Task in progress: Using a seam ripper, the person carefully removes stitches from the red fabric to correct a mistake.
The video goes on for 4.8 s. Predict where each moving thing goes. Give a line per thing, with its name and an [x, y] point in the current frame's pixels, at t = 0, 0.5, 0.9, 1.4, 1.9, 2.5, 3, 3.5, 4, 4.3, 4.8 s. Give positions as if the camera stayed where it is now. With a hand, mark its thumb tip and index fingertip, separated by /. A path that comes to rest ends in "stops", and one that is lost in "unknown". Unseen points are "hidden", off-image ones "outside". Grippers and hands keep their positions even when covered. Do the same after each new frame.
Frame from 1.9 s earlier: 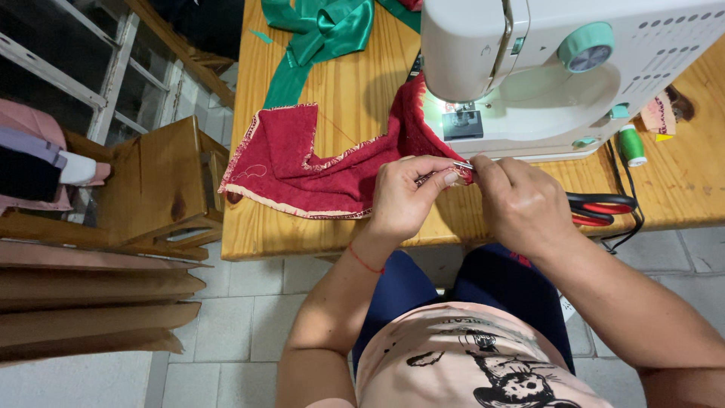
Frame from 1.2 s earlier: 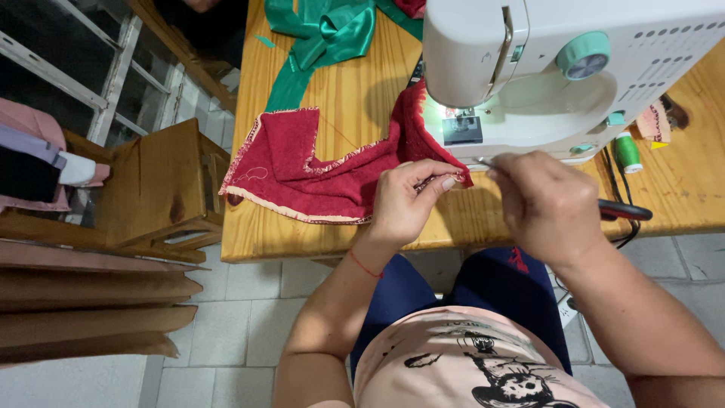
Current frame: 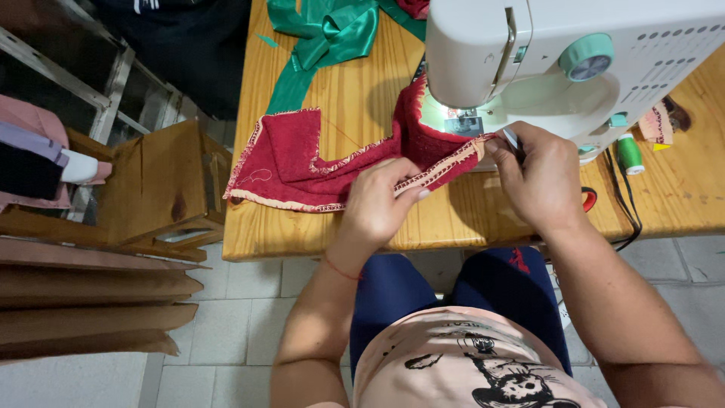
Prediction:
red fabric with cream trim: [357, 172] [377, 160] [373, 160] [380, 169] [406, 166] [411, 165] [416, 171] [427, 182] stops
scissors with red and black handles: [547, 172] [550, 182] [493, 202] [526, 177] [497, 185] [534, 175] [527, 200] [498, 178] stops
left hand: [425, 189]/[420, 179] [397, 184]/[397, 178] [416, 181]/[421, 172] [334, 181]/[332, 179] [424, 149]/[413, 150] [355, 137]/[346, 132] [387, 129]/[386, 124] [425, 149]/[425, 137] [431, 154]/[434, 143] [426, 151]/[434, 143] [423, 152]/[435, 151]
right hand: [493, 143]/[496, 145] [500, 154]/[498, 145] [442, 196]/[427, 161] [471, 153]/[471, 145] [432, 173]/[435, 144] [480, 150]/[478, 145] [467, 171]/[470, 126] [445, 166]/[446, 167] [442, 155]/[447, 166] [481, 138]/[474, 151] [444, 171]/[456, 127]

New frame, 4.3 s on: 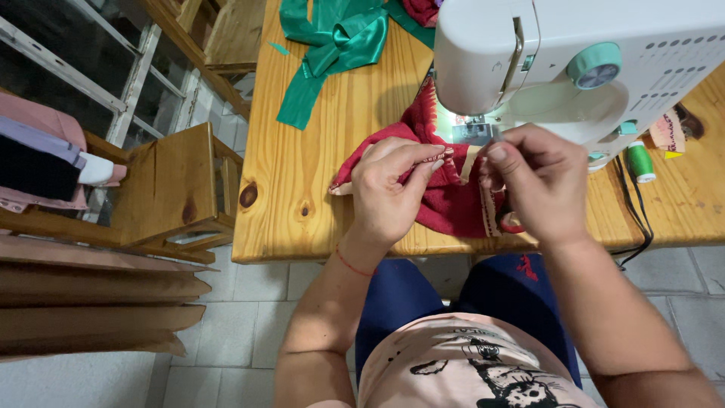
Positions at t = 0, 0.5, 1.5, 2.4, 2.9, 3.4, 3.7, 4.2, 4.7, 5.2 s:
red fabric with cream trim: [439, 187] [441, 189] [436, 192] [430, 197] [430, 198] [430, 198] [433, 194] [446, 181] [441, 171] [430, 185]
scissors with red and black handles: [504, 184] [509, 184] [516, 192] [515, 178] [515, 180] [518, 179] [528, 180] [545, 182] [594, 159] [555, 206]
left hand: [436, 159]/[443, 151] [432, 160]/[444, 159] [437, 166]/[443, 162] [443, 176]/[446, 179] [444, 178]/[447, 180] [447, 178]/[449, 181] [446, 173]/[444, 170] [407, 177]/[409, 161] [322, 153]/[325, 146] [401, 130]/[403, 117]
right hand: [490, 146]/[483, 159] [453, 178]/[465, 136] [461, 184]/[462, 187] [461, 179]/[464, 180] [455, 184]/[460, 185] [459, 183]/[457, 179] [512, 139]/[505, 144] [513, 125]/[516, 136] [559, 113]/[562, 126] [481, 178]/[507, 130]

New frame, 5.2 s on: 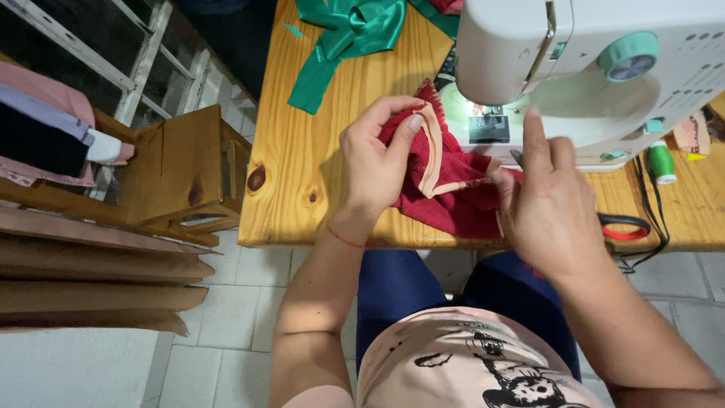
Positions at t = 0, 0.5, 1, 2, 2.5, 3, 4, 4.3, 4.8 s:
red fabric with cream trim: [444, 176] [455, 178] [459, 174] [464, 175] [459, 171] [446, 172] [458, 178] stops
scissors with red and black handles: [572, 204] [540, 189] [542, 182] [541, 180] [555, 167] [529, 191] [549, 195] [545, 191] [552, 190]
left hand: [418, 118]/[421, 104] [452, 132]/[463, 124] [453, 138]/[448, 140] [462, 150]/[452, 152] [438, 136]/[432, 140] [323, 107]/[299, 44] [464, 149]/[474, 145] stops
right hand: [497, 171]/[527, 123] [471, 159]/[475, 152] [478, 147]/[483, 144] [478, 148]/[488, 147] [516, 129]/[517, 135] [487, 148]/[489, 160] [486, 163]/[491, 160] [485, 160]/[488, 159] [515, 149]/[506, 160]

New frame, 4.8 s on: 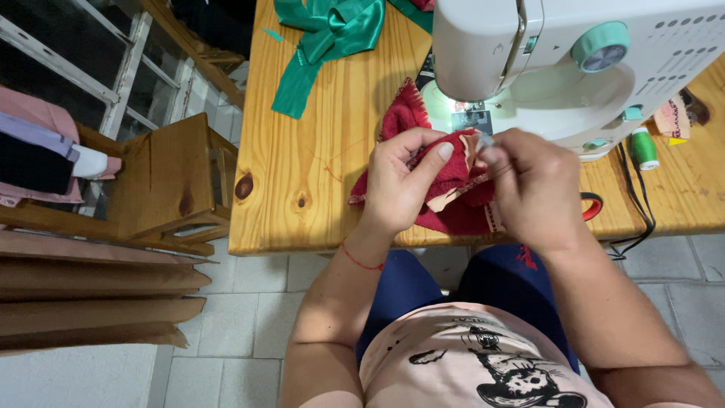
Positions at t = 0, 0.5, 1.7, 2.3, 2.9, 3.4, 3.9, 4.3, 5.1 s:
red fabric with cream trim: [442, 176] [439, 168] [445, 184] [448, 181] [454, 169] [419, 150] [424, 182] [416, 165] [420, 179]
scissors with red and black handles: [535, 181] [530, 179] [520, 211] [522, 200] [589, 169] [593, 173] [506, 177] [535, 160] [541, 191]
left hand: [446, 146]/[453, 144] [469, 170]/[463, 149] [445, 166]/[468, 163] [459, 160]/[461, 158] [348, 161]/[351, 156] [305, 77]/[299, 80] [442, 134]/[432, 135] [367, 120]/[351, 116] [400, 106]/[400, 102]
right hand: [496, 143]/[489, 154] [475, 148]/[478, 148] [478, 189]/[482, 201] [471, 168]/[481, 163] [573, 113]/[582, 118] [576, 109]/[581, 122] [460, 163]/[462, 111] [508, 134]/[501, 142] [476, 169]/[492, 136]

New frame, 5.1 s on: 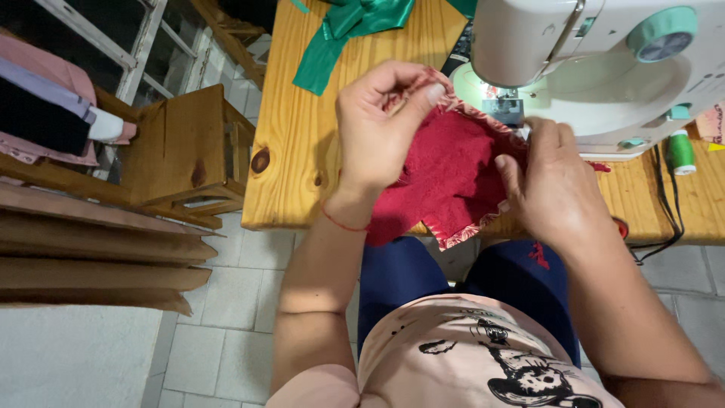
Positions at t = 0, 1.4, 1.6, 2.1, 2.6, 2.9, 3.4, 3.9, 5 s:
red fabric with cream trim: [447, 164] [488, 180] [480, 185] [476, 188] [476, 188] [475, 188] [461, 177] [445, 164] [469, 186]
scissors with red and black handles: [572, 187] [558, 172] [554, 170] [556, 176] [557, 175] [559, 175] [598, 162] [616, 156] [594, 133]
left hand: [438, 85]/[438, 81] [492, 140]/[499, 120] [505, 143]/[503, 138] [504, 149]/[498, 147] [503, 146]/[501, 145] [500, 140]/[498, 142] [423, 160]/[416, 154] [344, 131]/[338, 126] [463, 175]/[437, 179]
right hand: [504, 160]/[526, 126] [507, 141]/[517, 128] [524, 130]/[526, 136] [536, 129]/[519, 129] [516, 137]/[525, 140] [526, 131]/[520, 125] [592, 104]/[600, 104] [624, 89]/[628, 99] [574, 83]/[574, 93]

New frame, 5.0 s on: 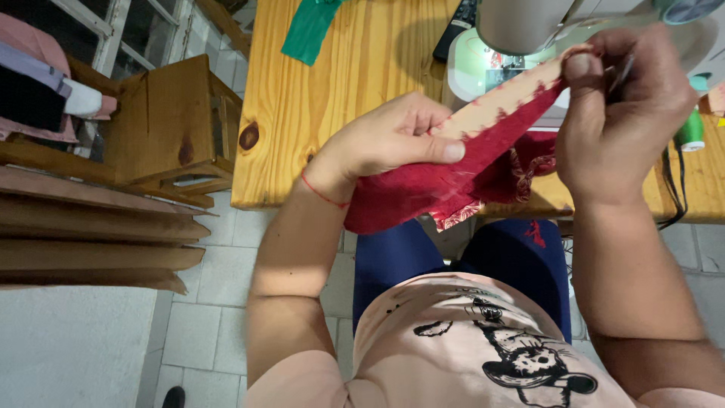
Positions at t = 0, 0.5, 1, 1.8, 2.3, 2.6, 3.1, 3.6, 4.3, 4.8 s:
red fabric with cream trim: [470, 164] [469, 134] [473, 131] [463, 120] [461, 127] [467, 133] [469, 146] [467, 134] [478, 161] [489, 148]
scissors with red and black handles: [606, 108] [554, 155] [642, 153] [573, 144] [655, 182] [576, 159] [574, 139] [586, 133] [554, 138] [607, 159]
left hand: [465, 153]/[437, 157] [453, 109]/[471, 114] [430, 91]/[452, 79] [436, 73]/[464, 60] [413, 57]/[438, 48] [454, 74]/[478, 64] [395, 165]/[407, 141] [416, 143]/[432, 137] [456, 154]/[476, 116] [446, 142]/[455, 130]
right hand: [587, 52]/[587, 63] [474, 152]/[492, 106] [629, 109]/[625, 112] [484, 129]/[470, 118] [608, 172]/[617, 185] [490, 159]/[516, 100] [525, 102]/[530, 126] [548, 98]/[555, 108] [475, 121]/[477, 122] [558, 120]/[559, 129]

